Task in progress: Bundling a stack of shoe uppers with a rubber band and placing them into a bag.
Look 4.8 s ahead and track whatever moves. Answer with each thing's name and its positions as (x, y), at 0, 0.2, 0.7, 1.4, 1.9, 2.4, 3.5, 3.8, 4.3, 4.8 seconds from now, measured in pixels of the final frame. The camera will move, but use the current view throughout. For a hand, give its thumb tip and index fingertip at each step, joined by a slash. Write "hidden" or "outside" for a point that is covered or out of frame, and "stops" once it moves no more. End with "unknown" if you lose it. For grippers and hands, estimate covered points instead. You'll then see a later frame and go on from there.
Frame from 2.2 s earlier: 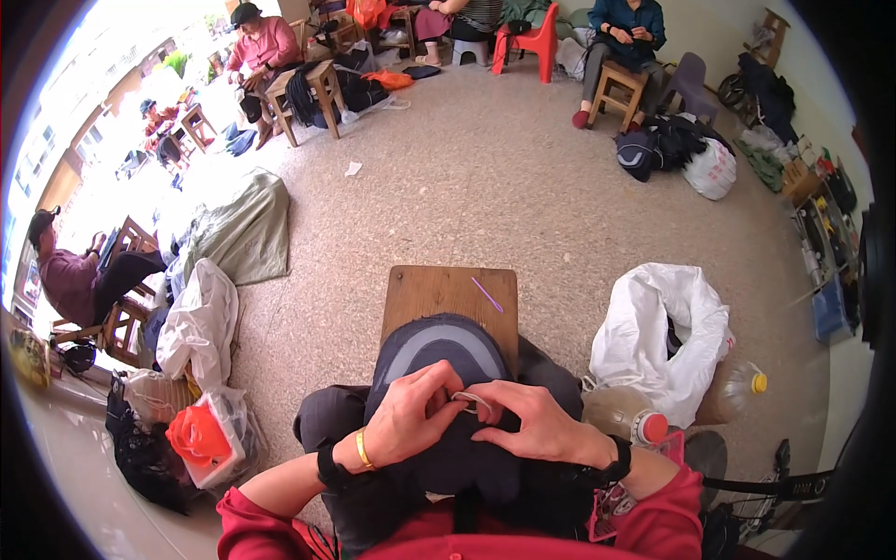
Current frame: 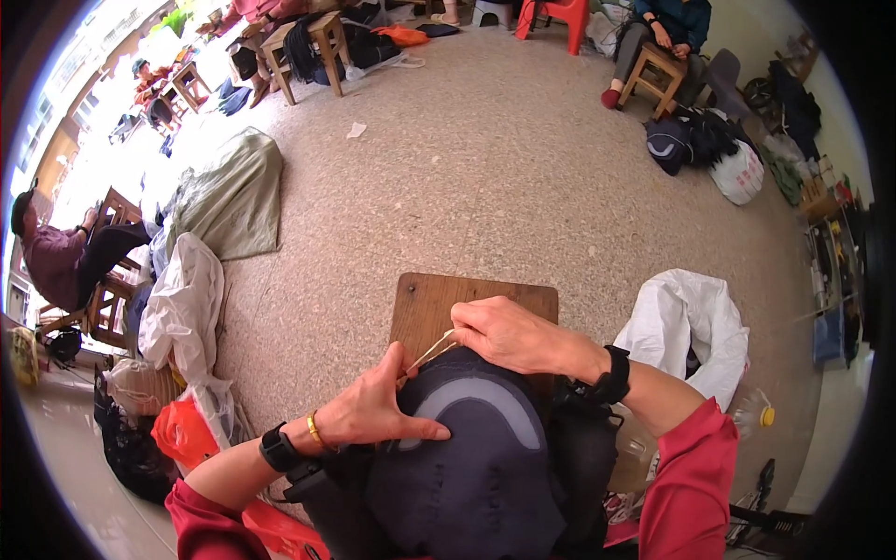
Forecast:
stack of navy shoe uppers: (463, 459) (463, 462) (463, 463) (468, 464) (466, 468) (477, 474) (474, 479) (471, 477) (479, 477) (473, 491)
white rubber band: (433, 351) (429, 352) (430, 350) (449, 358) (444, 390) (476, 403) (467, 446) (465, 444) (474, 447) (463, 466)
left hand: (445, 434)/(409, 371) (445, 437)/(409, 375) (445, 441)/(416, 372) (446, 441)/(408, 382) (449, 440)/(412, 389) (453, 448)/(408, 406) (419, 448)/(367, 439) (409, 466)/(374, 443) (427, 483)/(390, 441) (418, 497)/(366, 464)
right hand: (452, 333)/(472, 330) (444, 336)/(464, 335) (446, 335)/(463, 340) (488, 348)/(501, 364) (484, 396)/(522, 392) (525, 435)/(560, 419) (537, 466)/(571, 451) (536, 466)/(571, 451) (540, 465)/(574, 443) (541, 491)/(561, 458)

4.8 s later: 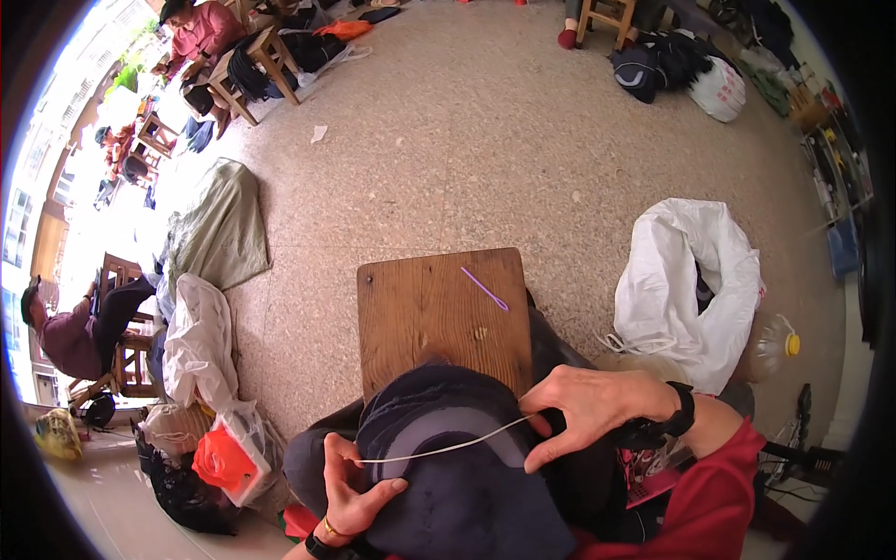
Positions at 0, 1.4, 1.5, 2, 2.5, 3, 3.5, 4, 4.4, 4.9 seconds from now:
stack of navy shoe uppers: (459, 473) (445, 457) (445, 455) (460, 420) (456, 432) (455, 450) (453, 461) (447, 460) (451, 458) (455, 462)
white rubber band: (448, 448) (445, 453) (445, 455) (459, 408) (453, 406) (451, 431) (452, 450) (446, 480) (451, 474) (454, 476)
left hand: (411, 483)/(359, 457) (396, 453)/(349, 445) (395, 446)/(349, 440) (429, 461)/(380, 402) (418, 454)/(378, 411) (409, 469)/(377, 459) (409, 470)/(369, 485) (403, 468)/(365, 483) (401, 470)/(371, 481) (399, 487)/(377, 478)
right hand: (529, 468)/(556, 429) (516, 484)/(551, 451) (516, 472)/(550, 443) (520, 433)/(554, 413) (516, 437)/(549, 417) (518, 457)/(553, 436) (518, 462)/(554, 456) (522, 495)/(527, 491) (526, 459)/(535, 451) (530, 472)/(541, 464)

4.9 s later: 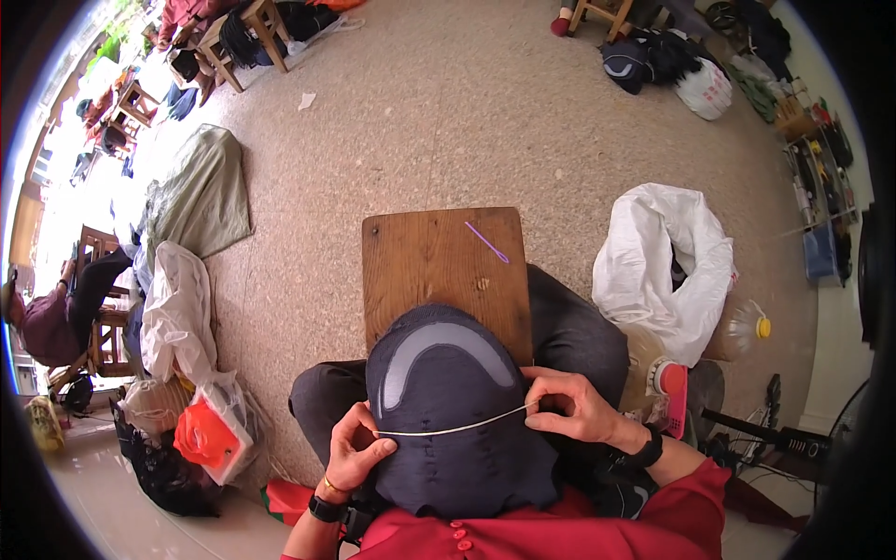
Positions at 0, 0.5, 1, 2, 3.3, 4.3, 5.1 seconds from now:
stack of navy shoe uppers: (455, 414) (457, 423) (460, 421) (458, 430) (457, 431) (458, 427) (566, 477)
white rubber band: (455, 428) (458, 435) (457, 411) (455, 408) (456, 421) (458, 436) (574, 494)
left hand: (399, 444)/(376, 436) (399, 449)/(382, 433) (418, 460)/(386, 414) (409, 465)/(381, 430) (413, 449)/(377, 461) (411, 462)/(392, 448) (486, 544)/(484, 461)
right hand: (529, 421)/(538, 413) (541, 443)/(537, 428) (537, 435)/(528, 412) (536, 435)/(526, 404) (509, 449)/(552, 424) (529, 460)/(527, 432) unknown

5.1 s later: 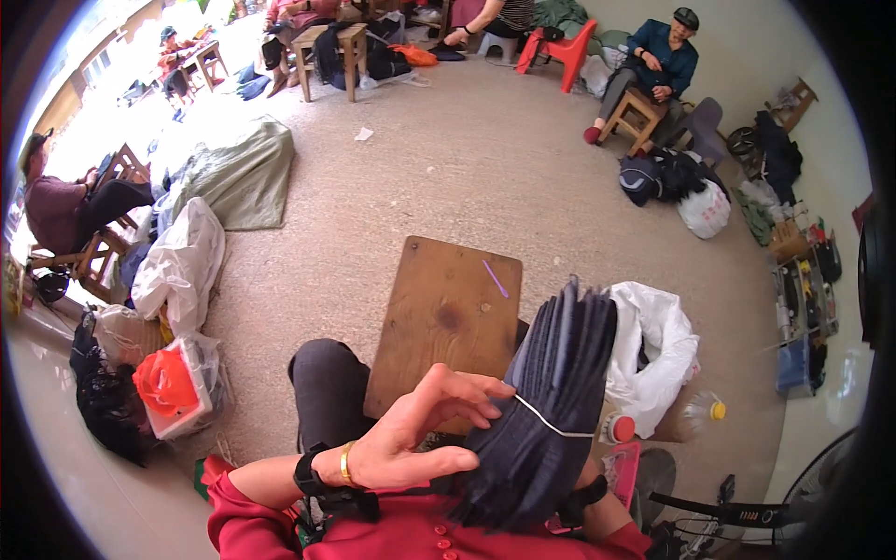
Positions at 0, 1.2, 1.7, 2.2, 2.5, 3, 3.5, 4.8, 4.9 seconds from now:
stack of navy shoe uppers: (546, 409) (575, 462) (570, 461) (538, 452) (540, 449) (494, 423) (514, 384) (595, 469) (606, 473)
white rubber band: (552, 426) (552, 497) (539, 513) (528, 501) (532, 499) (490, 429) (521, 375) (615, 466) (624, 469)
left hand: (473, 470)/(483, 394) (494, 465)/(524, 455) (475, 493)/(477, 489) (475, 509)/(468, 482) (483, 514)/(459, 501) (453, 431)/(435, 419) (455, 357)/(444, 355) (608, 452)/(608, 432) (612, 461)/(615, 439)

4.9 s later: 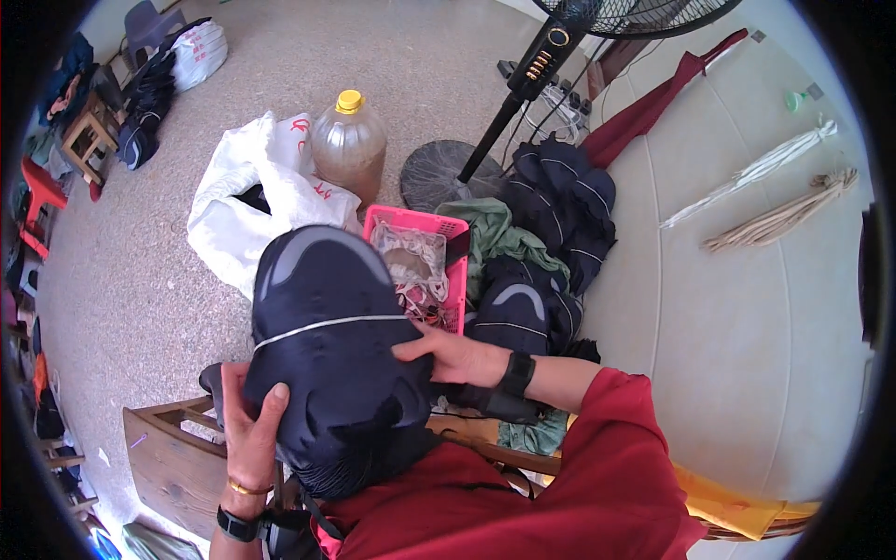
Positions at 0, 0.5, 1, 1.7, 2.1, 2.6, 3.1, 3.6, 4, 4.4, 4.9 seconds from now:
stack of navy shoe uppers: (336, 342) (473, 227) (572, 299) (556, 348) (553, 348) (553, 348) hidden hidden hidden hidden hidden
white rubber band: (330, 322) (478, 211) (573, 281) (566, 325) (570, 325) hidden hidden hidden hidden hidden hidden
white woven sack: (266, 199) (266, 199) (266, 199) (266, 199) (266, 199) (266, 199) (266, 199) (266, 199) (260, 218) (265, 214) (272, 216)
left hand: (281, 387)/(260, 369) (283, 407)/(273, 405) (283, 412)/(274, 412) (286, 430)/(275, 429) (278, 438)/(268, 439) (231, 447)/(226, 453) (215, 444)/(203, 445) (228, 460)/(214, 465) (225, 464)/(209, 462) (227, 461)/(210, 457) (229, 469)/(213, 467)
right hand: (392, 351)/(368, 324) (523, 255)/(511, 238) (594, 321)/(583, 314) (577, 356)/(580, 358) (592, 344)/(606, 336) (463, 293)/(462, 288) (306, 232)/(305, 223) (272, 236)/(276, 207) (251, 297)/(246, 287) (277, 263)/(274, 266) (311, 246)/(308, 235)

